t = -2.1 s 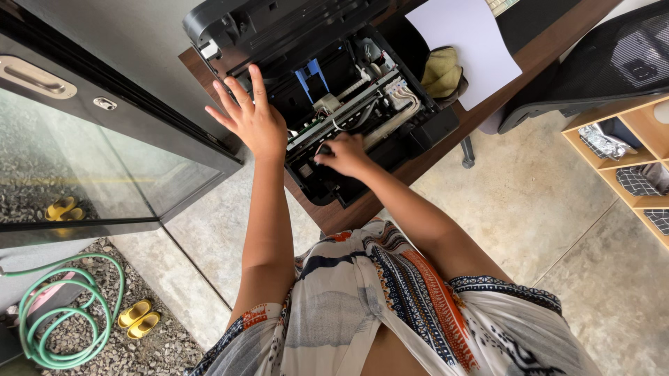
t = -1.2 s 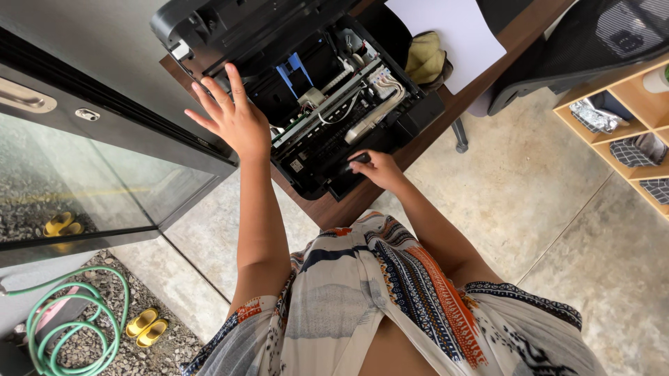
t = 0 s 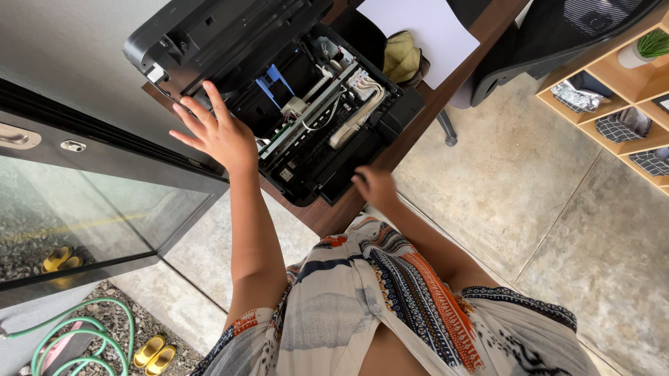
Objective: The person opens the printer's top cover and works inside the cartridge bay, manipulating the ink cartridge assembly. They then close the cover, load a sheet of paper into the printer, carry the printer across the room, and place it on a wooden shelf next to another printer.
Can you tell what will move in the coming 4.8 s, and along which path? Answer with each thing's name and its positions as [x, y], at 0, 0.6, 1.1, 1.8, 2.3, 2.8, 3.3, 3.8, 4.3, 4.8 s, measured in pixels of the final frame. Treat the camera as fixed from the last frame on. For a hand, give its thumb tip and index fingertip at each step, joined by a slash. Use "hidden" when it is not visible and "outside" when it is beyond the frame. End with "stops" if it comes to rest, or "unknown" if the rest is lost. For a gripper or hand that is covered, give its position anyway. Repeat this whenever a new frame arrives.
black dusting brush: [358, 175] [342, 180] [326, 167] [381, 75] [380, 74] [373, 61] [384, 59] [383, 66] stops
right hand: [352, 176]/[355, 169] [341, 178]/[341, 172] [318, 170]/[319, 164] [377, 75]/[382, 71] [370, 81]/[378, 81] [372, 65]/[375, 61] [377, 67]/[383, 66] stops

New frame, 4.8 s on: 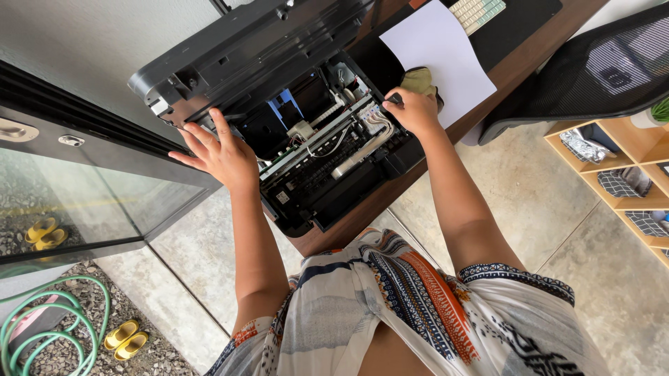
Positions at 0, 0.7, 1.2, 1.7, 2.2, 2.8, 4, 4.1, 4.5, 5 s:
black inkjet printer: [295, 116] [295, 115] [293, 114] [295, 108] [293, 105] [297, 98] [297, 102] [295, 101] [296, 104] [298, 106]
black dusting brush: [393, 100] [400, 97] [366, 74] [357, 73] [363, 58] [350, 63] [366, 61] [364, 64] [365, 68] [375, 74]
right hand: [384, 104]/[389, 103] [391, 100]/[397, 102] [358, 80]/[366, 78] [352, 77]/[357, 74] [352, 67]/[354, 64] [344, 64]/[347, 56] [358, 65]/[361, 63] [357, 73]/[361, 72] [362, 74]/[363, 73] [367, 77]/[374, 74]

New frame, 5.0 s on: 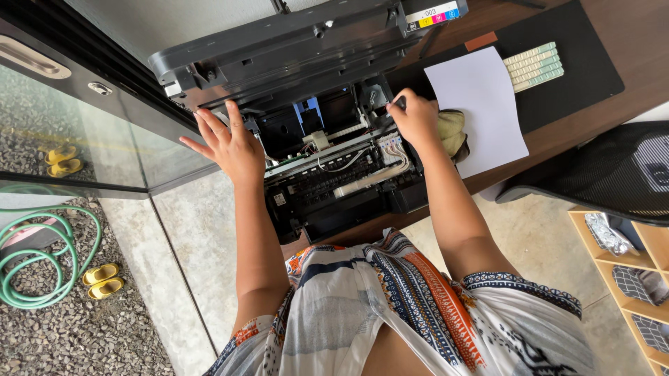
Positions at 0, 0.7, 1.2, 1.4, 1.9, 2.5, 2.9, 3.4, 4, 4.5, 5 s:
black dusting brush: [396, 106] [347, 125] [348, 111] [355, 103] [351, 99] [334, 105] [316, 115] [291, 123] [273, 120] [280, 133] [286, 168]
right hand: [387, 106]/[395, 106] [349, 119]/[356, 118] [341, 116]/[347, 115] [348, 105]/[354, 101] [342, 98]/[347, 90] [327, 109]/[331, 103] [308, 119]/[311, 114] [290, 128]/[292, 117] [273, 120]/[273, 119] [281, 126]/[281, 130] [282, 167]/[288, 162]

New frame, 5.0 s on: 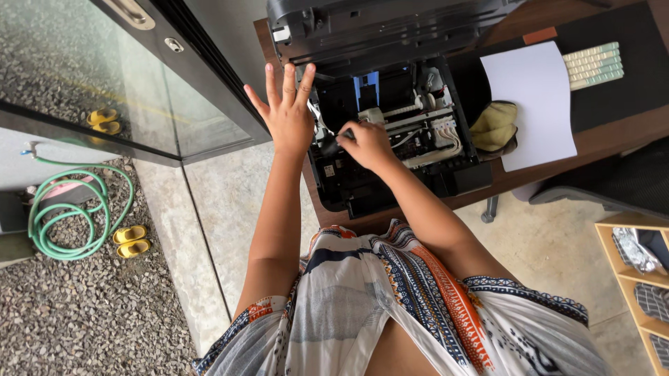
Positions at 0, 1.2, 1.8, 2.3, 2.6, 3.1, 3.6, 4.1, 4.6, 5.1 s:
black inkjet printer: [378, 94] [379, 98] [383, 93] [383, 94] [386, 99] [383, 94] [396, 100] [383, 101] [364, 112] [360, 115]
black dusting brush: [340, 140] [402, 145] [381, 145] [390, 192] [401, 194] [461, 160] [577, 19] [505, 77] [467, 108] [459, 113]
left hand: [290, 101]/[311, 65] [293, 99]/[311, 62] [298, 98]/[314, 60] [298, 96]/[316, 56] [298, 97]/[314, 54] [309, 94]/[316, 54] [359, 109]/[329, 79] [327, 136]/[338, 119] [315, 165]/[327, 149] [315, 168]/[328, 157]
right hand: [337, 138]/[343, 135] [397, 142]/[405, 139] [370, 147]/[387, 139] [383, 187]/[389, 181] [395, 188]/[403, 184] [483, 155]/[477, 162] [619, 16]/[580, 3] [541, 76]/[506, 71] [493, 96]/[479, 96] [484, 104]/[475, 103]

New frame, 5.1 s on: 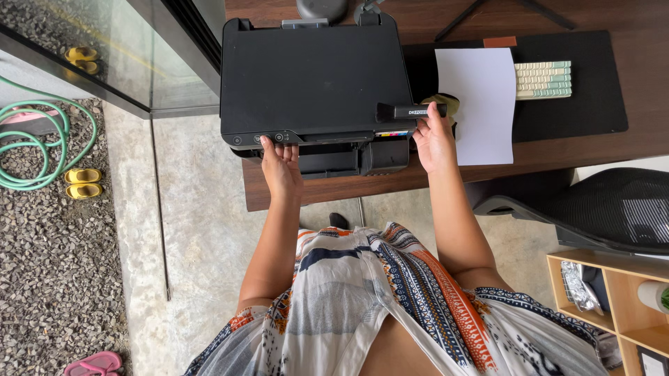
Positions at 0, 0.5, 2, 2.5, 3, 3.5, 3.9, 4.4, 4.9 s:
black inkjet printer: [316, 94] [317, 96] [317, 94] [313, 93] [316, 93] [317, 99] [312, 98] [331, 93] [338, 81]
black dusting brush: [411, 112] [403, 101] [405, 99] [397, 101] [402, 82] [370, 104] [425, 137] [369, 200] [376, 181]
left hand: [261, 139]/[279, 131] [274, 136]/[283, 137] [385, 168]/[363, 151] [379, 165]/[359, 156] [371, 164]/[361, 155] [378, 175]/[361, 133] [372, 173]/[357, 139] [288, 173]/[284, 163] [289, 161]/[285, 150]
right hand: [434, 107]/[427, 105] [424, 91]/[417, 94] [427, 93]/[419, 95] [418, 91]/[409, 95] [422, 76]/[418, 78] [389, 89]/[386, 98] [444, 122]/[435, 129] [353, 183]/[348, 185] [372, 164]/[375, 151]

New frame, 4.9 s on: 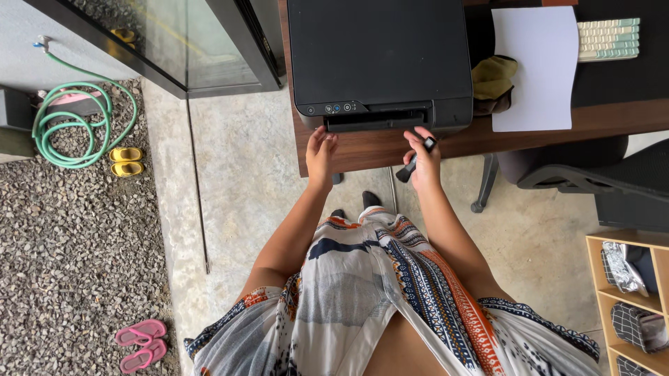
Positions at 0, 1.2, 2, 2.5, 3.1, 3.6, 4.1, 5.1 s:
black inkjet printer: [379, 54] [387, 59] [384, 58] [413, 63] [414, 65] [410, 73] stops
black dusting brush: [416, 160] [422, 119] [470, 103] [547, 95] [497, 78] [351, 57] [340, 82] [375, 31]
left hand: [328, 138]/[323, 127] [320, 128]/[325, 105] [385, 109]/[385, 94] outside outside [318, 104]/[314, 92] [289, 98]/[323, 92] [297, 92]/[315, 89]
right hand: [413, 141]/[416, 128] [412, 112]/[418, 109] [473, 99]/[473, 98] [567, 92]/[558, 86] [497, 70]/[490, 72] [350, 52]/[349, 50] [332, 93]/[332, 93] [373, 36]/[374, 32]

